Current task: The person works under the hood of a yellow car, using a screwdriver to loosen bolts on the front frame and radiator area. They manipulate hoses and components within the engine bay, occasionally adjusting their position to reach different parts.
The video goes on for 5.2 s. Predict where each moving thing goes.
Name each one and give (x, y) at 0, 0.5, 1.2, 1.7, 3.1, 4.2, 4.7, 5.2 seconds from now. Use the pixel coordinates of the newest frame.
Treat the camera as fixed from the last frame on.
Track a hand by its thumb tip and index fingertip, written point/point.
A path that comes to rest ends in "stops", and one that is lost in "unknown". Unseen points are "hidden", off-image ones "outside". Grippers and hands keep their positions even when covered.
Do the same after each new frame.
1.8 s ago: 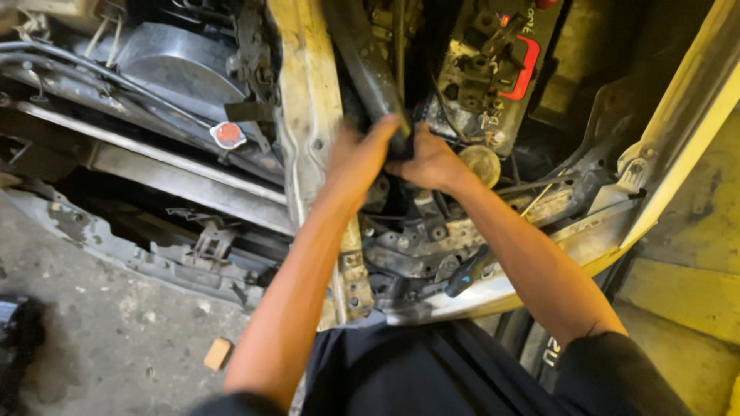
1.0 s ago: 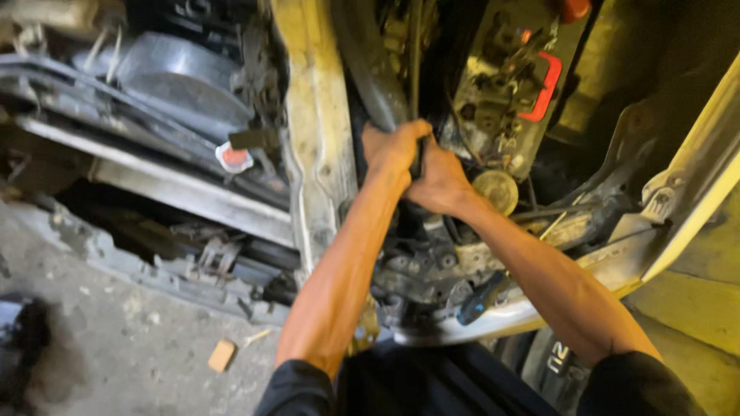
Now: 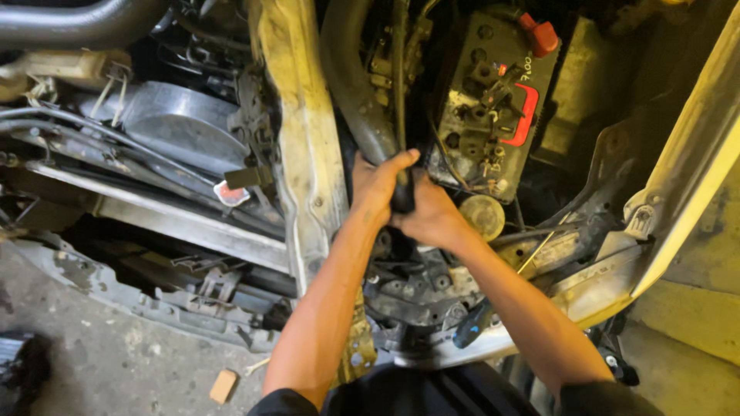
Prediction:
left hand: (413, 150)/(383, 140) (418, 173)/(360, 158) (406, 169)/(355, 154) (397, 165)/(360, 134) (380, 237)/(405, 205) (369, 222)/(392, 215) (366, 231)/(388, 227) (360, 232)/(392, 225)
right hand: (389, 217)/(407, 166) (443, 268)/(455, 251) (418, 279)/(440, 276) (440, 290)/(459, 279) (404, 254)/(430, 245) (399, 280)/(421, 237) (402, 298)/(421, 250) (404, 294)/(424, 249)

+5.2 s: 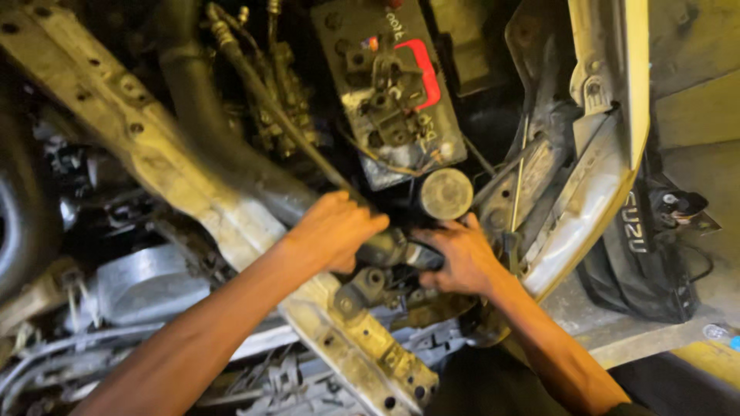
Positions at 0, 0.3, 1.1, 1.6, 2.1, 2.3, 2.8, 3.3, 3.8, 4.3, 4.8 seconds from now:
long screwdriver with black and blue handle: (515, 220) (515, 220) (515, 220) (515, 220) (515, 220) (515, 220) (515, 220) (511, 197) outside (445, 360) (445, 355)
left hand: (346, 258)/(370, 232) (356, 238)/(355, 197) (330, 143)/(319, 148) (330, 161)/(325, 163) (331, 169)/(324, 170) (330, 160)/(320, 167) (309, 169)/(296, 169) (333, 305)/(329, 299) (409, 295)/(403, 279) (433, 329)/(429, 326) (401, 297)/(395, 290)
right hand: (423, 280)/(414, 229) (416, 252)/(421, 222) (357, 213)/(339, 157) (351, 226)/(346, 165) (352, 230)/(358, 184) (360, 226)/(355, 182) (389, 189)/(397, 160) (495, 208)/(526, 182) (539, 390)/(536, 367) (452, 376)/(453, 358) (450, 367)/(455, 346)

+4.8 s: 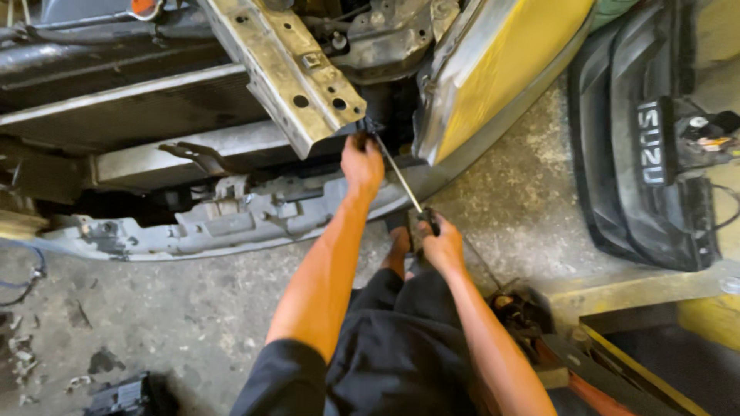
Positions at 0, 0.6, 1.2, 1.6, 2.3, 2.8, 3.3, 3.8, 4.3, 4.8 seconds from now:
long screwdriver with black and blue handle: (409, 194) (410, 192) (412, 187) (409, 188) (406, 189) (407, 191) (403, 188) (393, 198) (388, 198) (388, 191)
left hand: (371, 134)/(367, 130) (367, 108)/(367, 112) (362, 112)/(365, 114) (362, 114)/(364, 116) (361, 117)/(360, 114) (367, 123)/(366, 118) (368, 117)/(366, 115) (368, 119)/(372, 116) (364, 111)/(372, 110) (363, 107)/(371, 108)
right hand: (415, 216)/(425, 202) (423, 214)/(431, 204) (428, 211)/(435, 199) (426, 213)/(433, 205) (425, 209)/(421, 217) (421, 208)/(420, 214) (416, 205)/(410, 211) (413, 212)/(408, 212) (400, 226)/(384, 226) (386, 223)/(392, 207)

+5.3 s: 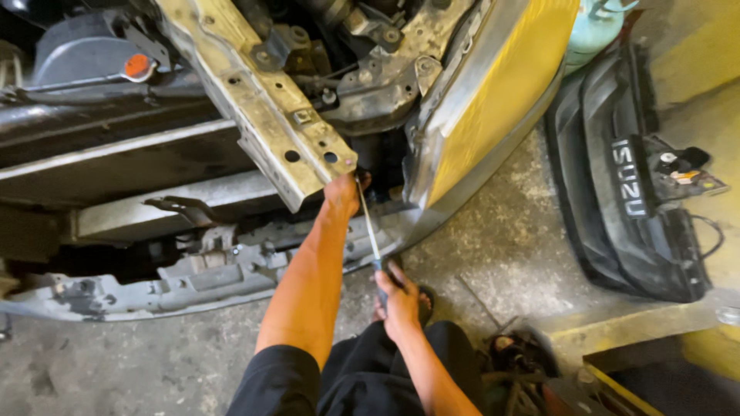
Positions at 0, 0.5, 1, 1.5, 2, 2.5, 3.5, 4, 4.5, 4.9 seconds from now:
long screwdriver with black and blue handle: (373, 243) (407, 249) (393, 239) (392, 237) (390, 234) (400, 241) (398, 228) (395, 231) (389, 236) (381, 246)
left hand: (373, 170)/(363, 165) (355, 146)/(362, 151) (328, 136)/(340, 139) (326, 133)/(337, 137) (332, 133)/(342, 138) (323, 130)/(337, 136) (331, 144)/(349, 153) (329, 149)/(347, 161) (341, 159)/(372, 177) (338, 161)/(369, 174)
right hand: (378, 270)/(382, 259) (398, 273)/(399, 281) (394, 263)/(407, 265) (386, 251)/(405, 254) (384, 248)/(401, 253) (387, 246)/(396, 256) (396, 239)/(407, 244) (394, 247)/(399, 262) (378, 252)/(384, 266) (374, 263)/(382, 275)

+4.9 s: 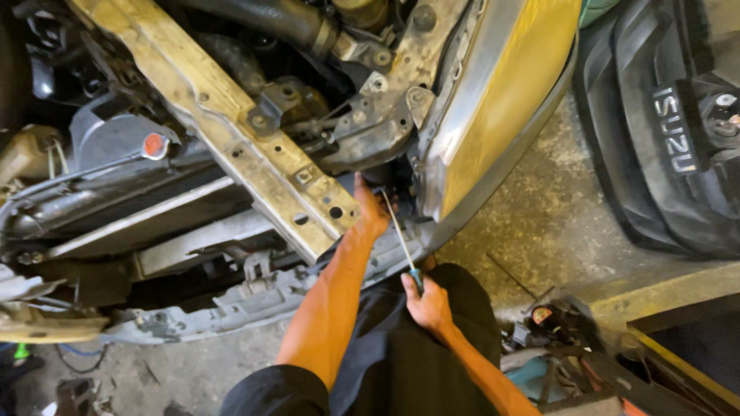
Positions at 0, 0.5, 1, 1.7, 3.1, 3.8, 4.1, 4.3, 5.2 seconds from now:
long screwdriver with black and blue handle: (406, 250) (405, 247) (409, 250) (407, 252) (399, 248) (404, 252) (475, 236) (473, 99) outside
left hand: (352, 169)/(385, 175) (353, 160)/(382, 161) (354, 169)/(386, 170) (352, 167)/(382, 165) (350, 166)/(381, 168) (352, 183)/(362, 179) (268, 227)/(271, 228) (220, 202)/(220, 203) (308, 1)/(310, 20)
right hand: (400, 269)/(410, 277) (396, 258)/(406, 266) (400, 264)/(409, 271) (397, 263)/(405, 271) (386, 255)/(394, 267) (398, 268)/(403, 274) (466, 257)/(475, 261) (457, 135)/(480, 124) (384, 69)/(417, 59)

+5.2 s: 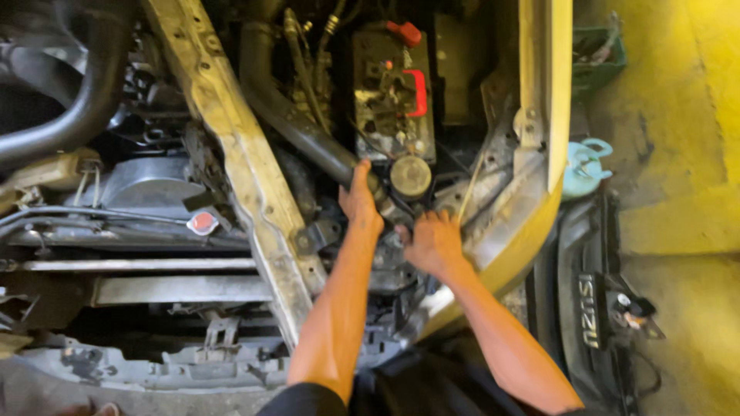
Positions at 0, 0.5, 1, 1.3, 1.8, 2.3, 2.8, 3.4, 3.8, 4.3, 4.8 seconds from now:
long screwdriver with black and blue handle: (460, 217) (460, 217) (460, 217) (460, 217) (446, 228) (435, 253) (432, 258) (435, 260) (437, 237) (450, 240) (428, 234)
left hand: (365, 162)/(357, 164) (354, 169)/(351, 172) (352, 169)/(348, 174) (360, 166)/(355, 171) (367, 162)/(365, 169) (346, 137)/(348, 147) (356, 144)/(355, 144) (344, 142)/(348, 145) stops
right hand: (401, 228)/(426, 228) (393, 243)/(415, 234) (390, 243)/(411, 236) (395, 237)/(416, 229) (422, 268)/(453, 254) (469, 291)/(480, 279) (460, 287)/(471, 278) (456, 286)/(472, 291) (458, 255)/(476, 241) (479, 256)/(498, 252) (452, 261)/(463, 242)

